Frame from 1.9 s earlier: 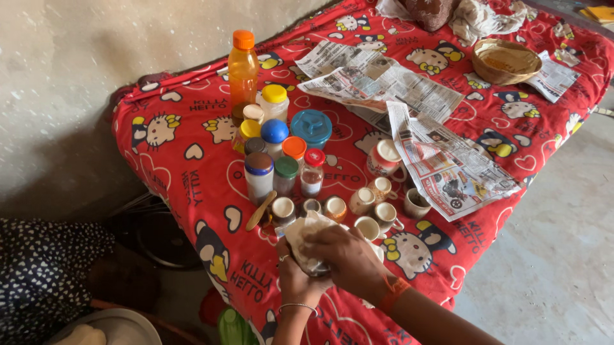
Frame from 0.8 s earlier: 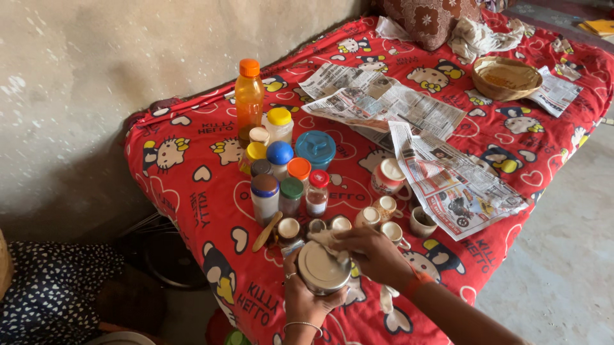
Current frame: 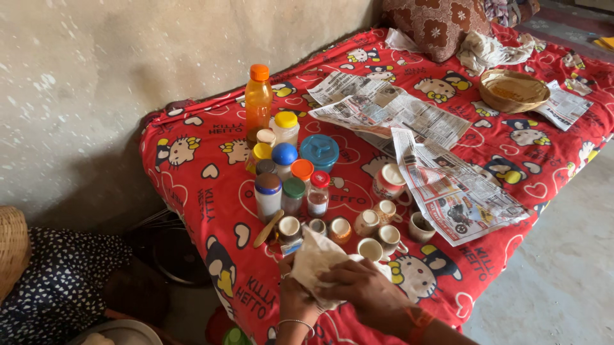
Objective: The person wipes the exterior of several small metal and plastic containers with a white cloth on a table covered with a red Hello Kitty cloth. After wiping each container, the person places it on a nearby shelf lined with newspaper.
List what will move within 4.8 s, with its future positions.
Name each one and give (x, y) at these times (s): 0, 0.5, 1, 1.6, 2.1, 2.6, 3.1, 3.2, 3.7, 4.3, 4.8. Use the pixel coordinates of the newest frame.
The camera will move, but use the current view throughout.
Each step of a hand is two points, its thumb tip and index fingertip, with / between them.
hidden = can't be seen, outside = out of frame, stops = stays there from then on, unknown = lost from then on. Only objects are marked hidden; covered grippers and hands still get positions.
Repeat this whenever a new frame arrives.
steel canister with lid: (321, 286) (335, 272) (303, 265) (269, 281) (289, 282) (280, 272) (278, 275) (276, 277) (290, 297) (281, 295) (295, 304)
white wiping cloth: (319, 264) (369, 271) (335, 277) (268, 267) (323, 290) (303, 267) (304, 270) (289, 260) (335, 308) (302, 288) (333, 311)
left hand: (328, 281)/(314, 257) (370, 294)/(341, 240) (313, 285)/(271, 246) (282, 293)/(242, 253) (306, 306)/(266, 247) (300, 294)/(255, 261) (301, 297)/(252, 261) (300, 300)/(252, 262) (299, 325)/(255, 268) (305, 316)/(274, 285) (311, 325)/(272, 274)
right hand: (355, 301)/(320, 291) (377, 267)/(358, 256) (344, 292)/(331, 264) (269, 287)/(258, 269) (275, 248)/(271, 243) (308, 295)/(292, 274) (303, 290)/(293, 272) (292, 287)/(284, 269) (295, 267)/(290, 262) (309, 309)/(294, 292) (287, 276)/(283, 273)

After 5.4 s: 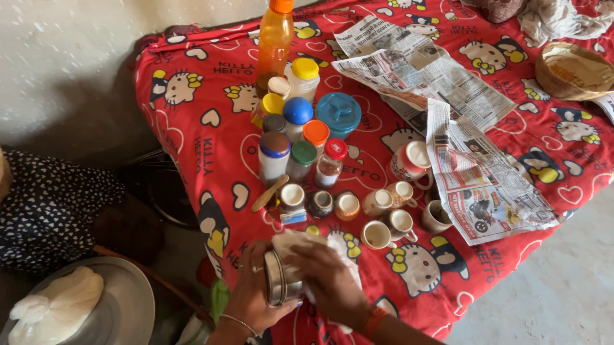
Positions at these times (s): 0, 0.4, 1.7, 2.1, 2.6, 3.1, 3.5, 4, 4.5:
steel canister with lid: (285, 277) (299, 268) (305, 274) (287, 260) (312, 280) (301, 276) (307, 271) (281, 268) (272, 260)
white wiping cloth: (307, 251) (338, 279) (361, 288) (287, 241) (369, 290) (330, 264) (352, 290) (324, 302) (312, 289)
left hand: (297, 302)/(278, 247) (302, 291)/(283, 228) (303, 290)/(274, 249) (317, 276)/(292, 236) (306, 315)/(289, 247) (297, 308)/(289, 243) (295, 304)/(291, 241) (284, 301)/(258, 243) (275, 297)/(251, 236)
right hand: (308, 277)/(290, 258) (303, 238)/(297, 232) (340, 253)/(330, 242) (292, 264)/(282, 247) (332, 241)/(328, 235) (335, 290)/(328, 269) (324, 236)/(322, 239) (315, 260)/(307, 252) (303, 237)/(296, 232)

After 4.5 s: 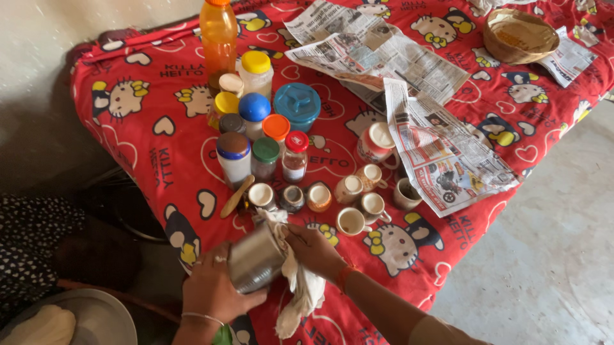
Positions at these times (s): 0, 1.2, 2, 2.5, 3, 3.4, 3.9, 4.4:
steel canister with lid: (255, 260) (253, 247) (265, 253) (271, 255) (273, 253) (308, 240) (301, 245) (290, 248)
white wiping cloth: (299, 283) (288, 261) (299, 271) (315, 291) (324, 289) (340, 291) (345, 282) (281, 237)
left hand: (263, 296)/(232, 239) (270, 275)/(234, 233) (272, 288)/(237, 233) (280, 292)/(243, 235) (262, 245)/(240, 234) (325, 263)/(293, 199) (323, 273)/(292, 210) (316, 272)/(290, 221)
right hand: (284, 233)/(277, 229) (275, 220)/(269, 210) (284, 213)/(280, 212) (298, 232)/(296, 238) (312, 237)/(314, 227) (330, 241)/(323, 231) (318, 256)/(314, 236) (298, 250)/(281, 239)

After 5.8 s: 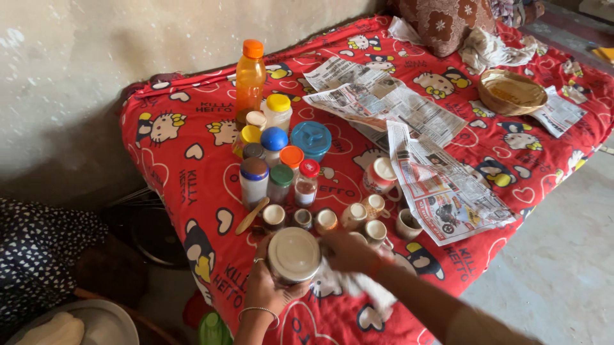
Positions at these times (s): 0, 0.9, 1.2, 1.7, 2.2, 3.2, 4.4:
steel canister with lid: (295, 257) (274, 244) (258, 258) (263, 266) (266, 274) (275, 284) (282, 297)
white wiping cloth: (357, 283) (308, 273) (291, 259) (304, 277) (273, 261) (266, 262) (324, 288)
left hand: (313, 281)/(283, 232) (298, 257)/(267, 213) (246, 237)/(224, 243) (224, 249)/(231, 282) (263, 273)/(242, 235) (280, 288)/(252, 246) (282, 324)/(253, 264)
right hand: (326, 259)/(316, 247) (296, 232)/(294, 217) (266, 266)/(254, 244) (293, 267)/(275, 249) (276, 258)/(264, 240) (283, 272)/(265, 255) (289, 268)/(275, 261)

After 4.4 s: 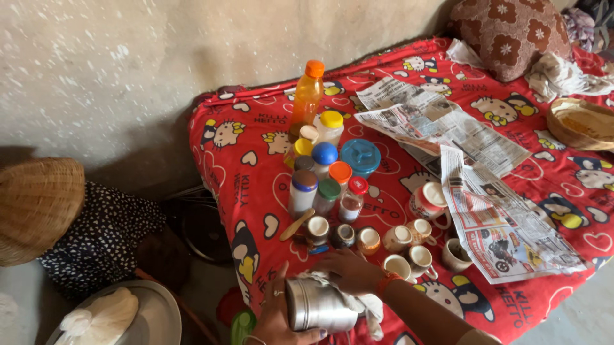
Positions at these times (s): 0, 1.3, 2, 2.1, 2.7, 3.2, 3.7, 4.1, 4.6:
steel canister with lid: (320, 306) outside outside outside outside outside outside outside outside
left hand: (318, 333)/(294, 269) outside unknown
right hand: (328, 278)/(315, 269) outside unknown

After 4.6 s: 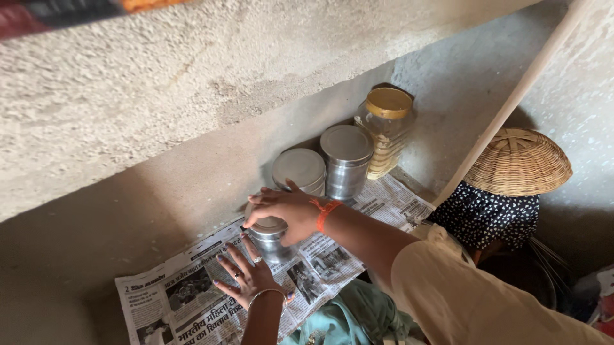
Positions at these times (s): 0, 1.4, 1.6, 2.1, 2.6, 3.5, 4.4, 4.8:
steel canister with lid: (269, 230) outside outside outside outside outside outside outside
left hand: (287, 295)/(238, 235) outside outside outside outside outside outside outside
right hand: (288, 246)/(246, 226) outside outside outside outside outside outside outside

